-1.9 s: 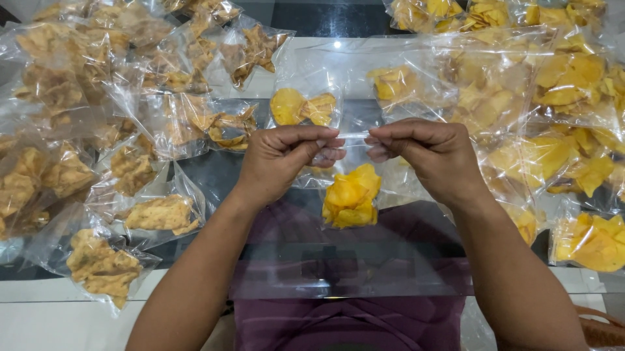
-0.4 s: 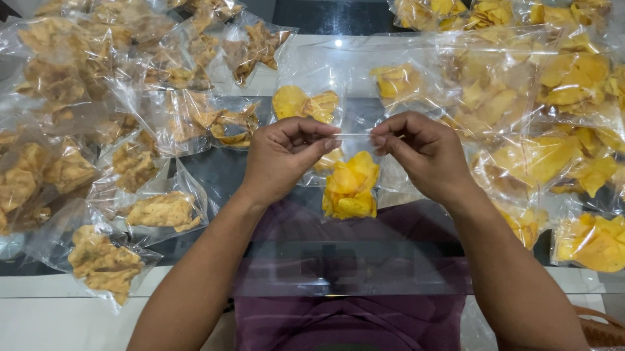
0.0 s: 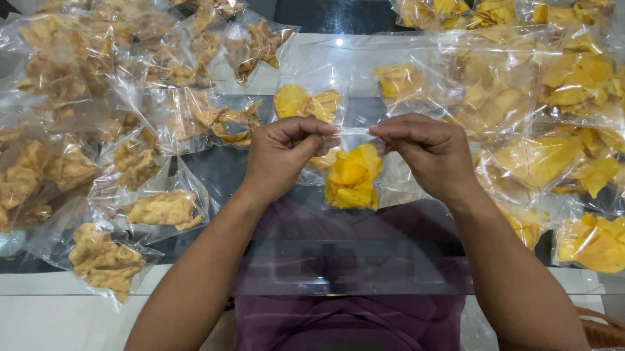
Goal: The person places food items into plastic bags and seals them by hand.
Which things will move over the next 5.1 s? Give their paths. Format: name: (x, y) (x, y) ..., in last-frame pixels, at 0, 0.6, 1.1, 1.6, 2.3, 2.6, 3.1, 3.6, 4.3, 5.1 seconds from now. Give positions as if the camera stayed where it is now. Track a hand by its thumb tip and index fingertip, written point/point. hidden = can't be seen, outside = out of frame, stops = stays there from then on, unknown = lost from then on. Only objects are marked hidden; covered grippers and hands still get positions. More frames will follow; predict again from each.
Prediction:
small bag of yellow chips: (353, 176) (350, 174) (351, 173) (355, 175) (337, 138) (335, 148) (434, 69) (611, 121) (419, 154) (362, 112)
large clear zip bag: (408, 112) (408, 112) (408, 112) (408, 112) (408, 112) (408, 112) (408, 112) (408, 112) (408, 112) (394, 118)
left hand: (324, 136)/(333, 127) (334, 141)/(333, 126) (336, 146)/(331, 127) (344, 149)/(343, 138) (326, 143)/(322, 150) (348, 184)/(358, 177) (367, 183)/(353, 155) (337, 146)/(310, 95) (339, 148)/(316, 107) (355, 165)/(317, 92)
right hand: (385, 136)/(373, 128) (378, 145)/(370, 132) (378, 141)/(372, 135) (380, 142)/(370, 147) (365, 163)/(363, 159) (362, 156)/(358, 174) (476, 113)/(462, 120) outside (464, 140)/(461, 164) (419, 108)/(414, 131)

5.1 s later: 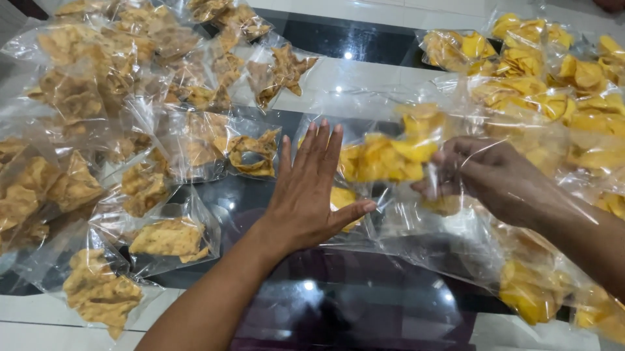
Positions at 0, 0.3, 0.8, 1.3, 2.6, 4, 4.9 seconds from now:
small bag of yellow chips: (388, 159) (387, 128) (357, 135) (333, 129) stops
small bag of yellow chips: (601, 314) (601, 314) (601, 314) (601, 314) (601, 314) (601, 314) outside
large clear zip bag: (430, 180) (427, 175) (390, 175) (380, 174) (437, 211) (457, 188) (457, 188)
left hand: (372, 206)/(340, 128) (370, 214)/(343, 137) (375, 212)/(340, 127) (375, 212)/(345, 131) (378, 205)/(354, 134) (381, 172)/(368, 135) (403, 175)/(399, 145)
right hand: (442, 154)/(434, 176) (428, 137)/(426, 149) (393, 137)/(387, 150) (368, 127)/(372, 142) (480, 187)/(444, 167) (613, 302)/outside outside

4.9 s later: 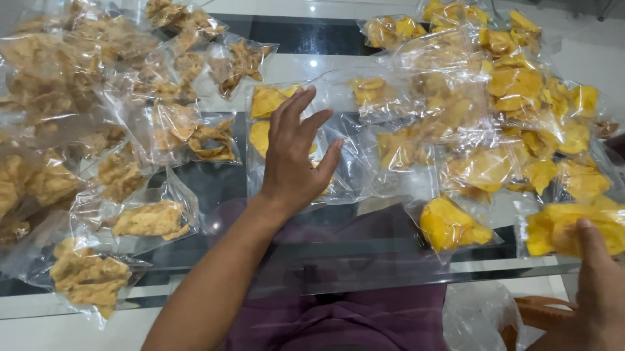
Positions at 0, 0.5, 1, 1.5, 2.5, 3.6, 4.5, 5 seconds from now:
small bag of yellow chips: (574, 229) (456, 150) (336, 130) (332, 188) (340, 195) (336, 211) (338, 195) (335, 193)
left hand: (341, 139)/(332, 112) (387, 206)/(371, 137) (301, 129)/(294, 98) (303, 149)/(310, 148) (323, 159)/(328, 147) (308, 164)/(323, 159) (331, 164)/(330, 145) (319, 159)/(328, 144)
right hand: (589, 218)/(598, 233) (470, 162)/(511, 129) (334, 160)/(352, 127) (356, 169)/(354, 131) (344, 158)/(341, 148) (362, 164)/(347, 160) (354, 162)/(350, 152) (363, 160)/(354, 146)

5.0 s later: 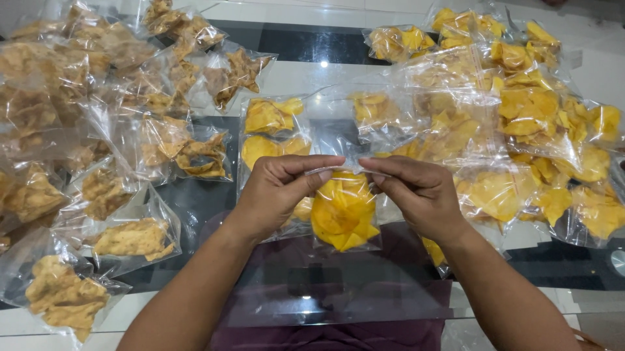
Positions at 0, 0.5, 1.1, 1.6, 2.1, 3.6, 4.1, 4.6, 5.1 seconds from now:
small bag of yellow chips: (345, 209) (353, 208) (345, 185) (340, 153) (391, 111) (546, 149) (453, 183) (419, 189) (373, 181)
large clear zip bag: (371, 144) (371, 144) (371, 144) (371, 144) (371, 144) (371, 144) (371, 144) (370, 171) (368, 173)
left hand: (329, 173)/(339, 157) (326, 180)/(344, 161) (335, 174)/(333, 156) (356, 196)/(369, 187) (371, 197)/(357, 151) (333, 177)/(303, 126) (400, 277)/(401, 196) (394, 243)/(378, 242) (329, 172)/(316, 133)
right hand: (374, 175)/(366, 160) (378, 172)/(366, 170) (384, 170)/(379, 142) (381, 176)/(366, 191) (430, 141)/(423, 144) (601, 139)/(587, 149) (495, 161)/(495, 184) (468, 170)/(460, 188) (409, 168)/(413, 174)

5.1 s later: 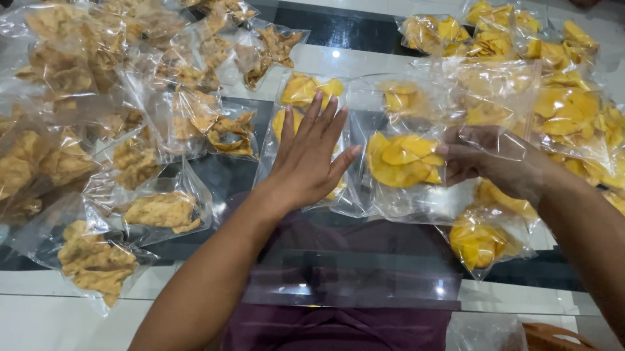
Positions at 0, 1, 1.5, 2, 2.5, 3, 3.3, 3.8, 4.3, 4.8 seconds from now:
small bag of yellow chips: (404, 160) (375, 192) (372, 199) (400, 200) stops
small bag of yellow chips: (521, 185) (521, 185) (521, 185) (521, 185) (521, 185) (521, 185) (521, 185) (552, 168) (485, 163) (404, 158)
left hand: (359, 148)/(346, 109) (368, 169)/(349, 120) (381, 172)/(364, 120) (403, 216)/(397, 155) (401, 212)/(394, 154) (405, 214)/(399, 153) (405, 214)/(396, 157) (403, 216)/(396, 160) (409, 222)/(402, 154) (377, 154)/(378, 144)
right hand: (439, 150)/(441, 157) (407, 176)/(411, 193) (394, 181)/(405, 191) (419, 180)/(410, 157) (562, 163)/(558, 153) (543, 240)/(561, 222) (521, 234)/(548, 210) (577, 191)/(587, 183) unknown

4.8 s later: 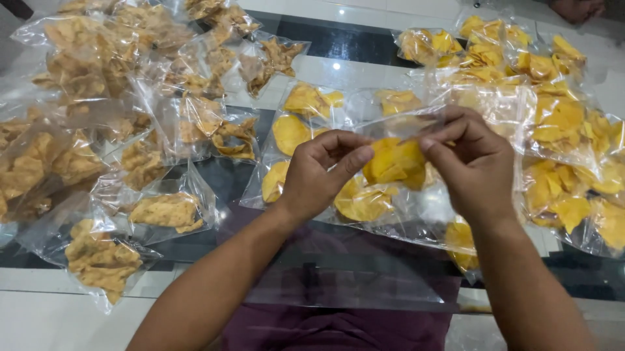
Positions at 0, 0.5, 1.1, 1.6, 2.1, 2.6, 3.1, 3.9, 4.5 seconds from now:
small bag of yellow chips: (395, 159) (382, 172) (380, 190) (380, 200) (384, 211) (371, 215) (378, 216) (372, 211) (373, 203)
left hand: (368, 154)/(370, 145) (373, 156)/(370, 141) (379, 169)/(381, 156) (377, 169)/(375, 163) (382, 173)/(376, 174) (377, 166)/(382, 148) (371, 160)/(378, 148) (376, 164)/(377, 153) (365, 161)/(376, 144)
right hand: (424, 141)/(429, 144) (404, 160)/(408, 144) (387, 176)/(388, 164) (387, 176)/(388, 161) (392, 173)/(393, 154) (391, 166)/(386, 153) (405, 165)/(397, 150) (399, 173)/(389, 162) (401, 165)/(400, 152)

